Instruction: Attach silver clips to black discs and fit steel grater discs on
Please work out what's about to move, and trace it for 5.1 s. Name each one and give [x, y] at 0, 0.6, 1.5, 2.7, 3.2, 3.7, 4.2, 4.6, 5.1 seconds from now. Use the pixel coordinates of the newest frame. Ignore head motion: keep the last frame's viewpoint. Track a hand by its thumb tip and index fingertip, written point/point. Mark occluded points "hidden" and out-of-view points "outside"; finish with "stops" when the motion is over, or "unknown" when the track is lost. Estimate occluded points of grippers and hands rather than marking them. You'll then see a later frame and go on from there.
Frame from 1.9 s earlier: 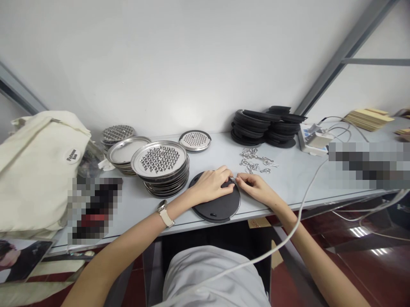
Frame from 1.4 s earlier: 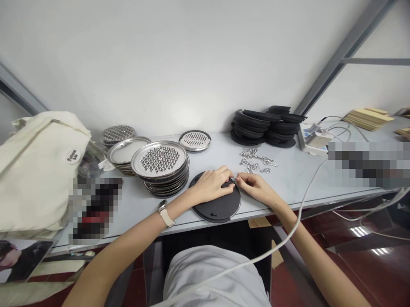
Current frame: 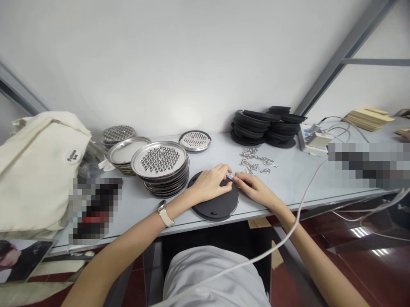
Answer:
left hand: [230, 183]/[231, 174] [232, 184]/[228, 178] [231, 184]/[227, 181] [232, 184]/[227, 181] [233, 184]/[227, 182] [233, 185]/[228, 182] [233, 186]/[229, 183] [231, 184]/[230, 177] [231, 185]/[230, 177]

